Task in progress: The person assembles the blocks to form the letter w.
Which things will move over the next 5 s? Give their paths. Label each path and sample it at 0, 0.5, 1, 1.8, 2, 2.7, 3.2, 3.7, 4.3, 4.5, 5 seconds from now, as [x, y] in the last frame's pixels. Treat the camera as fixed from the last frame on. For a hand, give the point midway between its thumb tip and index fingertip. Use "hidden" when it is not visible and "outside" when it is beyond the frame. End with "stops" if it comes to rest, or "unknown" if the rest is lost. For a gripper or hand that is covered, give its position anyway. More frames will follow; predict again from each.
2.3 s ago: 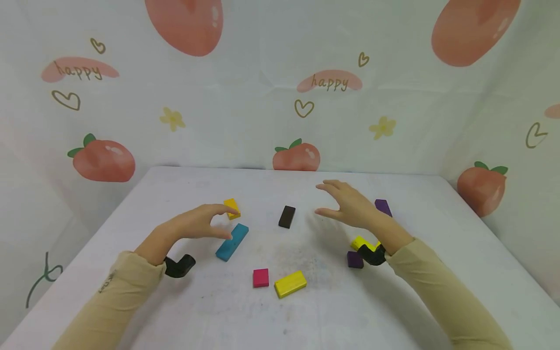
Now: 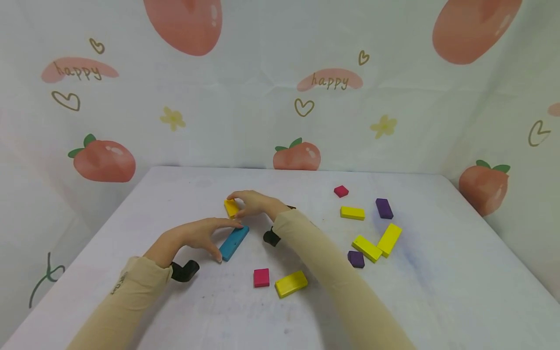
long blue block: [235, 243] [235, 243] [241, 238] [254, 234] stops
orange-yellow block: [232, 208] [232, 208] [233, 206] [242, 204] [244, 205] stops
left hand: [230, 244] [231, 245] [240, 241] [252, 237] stops
right hand: [228, 209] [228, 209] [229, 208] [239, 204] [239, 205] [240, 209] [240, 209] [240, 209] [241, 209] [242, 204] [253, 204]

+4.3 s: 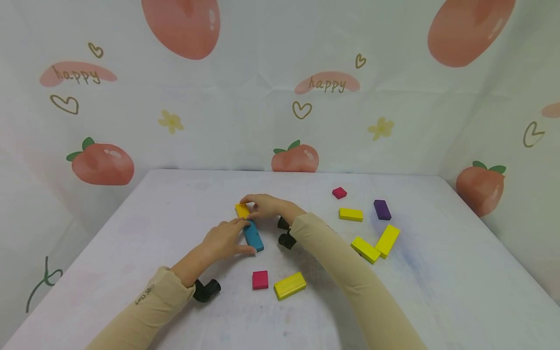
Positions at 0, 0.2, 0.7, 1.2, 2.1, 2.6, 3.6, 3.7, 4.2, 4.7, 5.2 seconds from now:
red square block: [260, 280] [260, 280] [260, 280] [260, 280] [260, 280] [260, 279] [265, 266] [267, 262] [272, 254] stops
right hand: [239, 211] [240, 206] [252, 206] [261, 219] [259, 276] [257, 282] [264, 270] [266, 266] [269, 258] stops

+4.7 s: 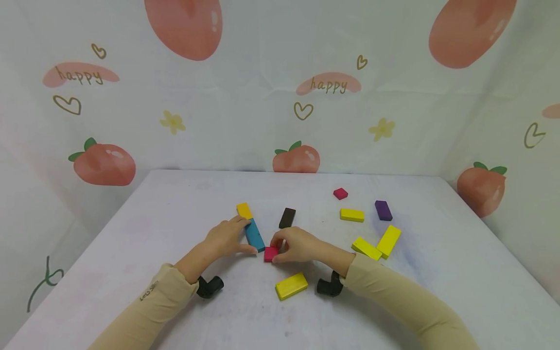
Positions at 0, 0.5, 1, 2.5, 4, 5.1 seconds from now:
dark brown block: [287, 218] [287, 218] [287, 218] [289, 222] [287, 238] [286, 239]
right hand: [268, 257] [268, 257] [276, 239] [286, 222] [284, 240] [286, 258]

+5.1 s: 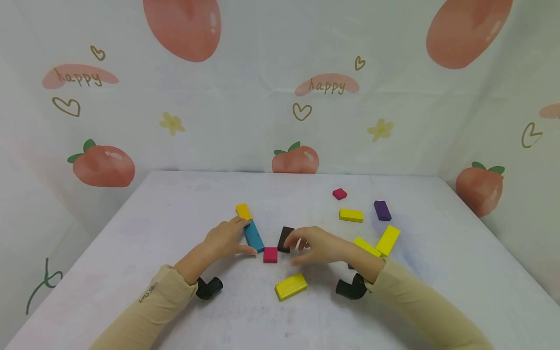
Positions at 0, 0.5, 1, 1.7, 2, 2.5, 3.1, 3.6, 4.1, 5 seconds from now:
yellow rectangular block: [291, 286] [291, 286] [290, 286] [297, 251] [299, 239] [299, 223] [297, 215] stops
right hand: [286, 259] [285, 291] [284, 293] [292, 257] [294, 244] [294, 226] [293, 218] stops

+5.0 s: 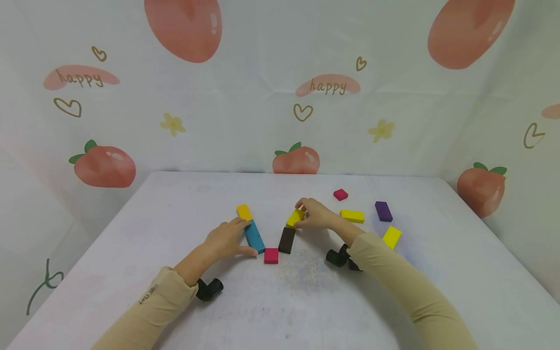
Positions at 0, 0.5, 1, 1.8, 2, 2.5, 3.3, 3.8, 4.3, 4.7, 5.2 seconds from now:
red square block: [340, 194] [340, 194] [340, 194] [340, 194] [340, 194] [340, 194] [340, 194] [335, 194] [324, 198] [317, 202] [310, 207]
right hand: [293, 218] [291, 219] [291, 218] [318, 199] [328, 194] [340, 194] [341, 196] [336, 195] [325, 200] [318, 203] [310, 207]

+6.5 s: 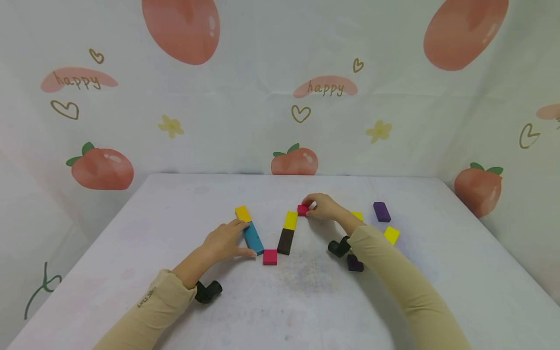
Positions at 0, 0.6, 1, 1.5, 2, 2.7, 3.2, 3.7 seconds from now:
yellow rectangular block: [356, 216] [356, 216] [356, 216] [350, 217] [350, 217] [345, 216] [338, 218] [330, 219]
right hand: [302, 211] [311, 205] [332, 207] [345, 214] [347, 216] [342, 215] [333, 216] [326, 217]

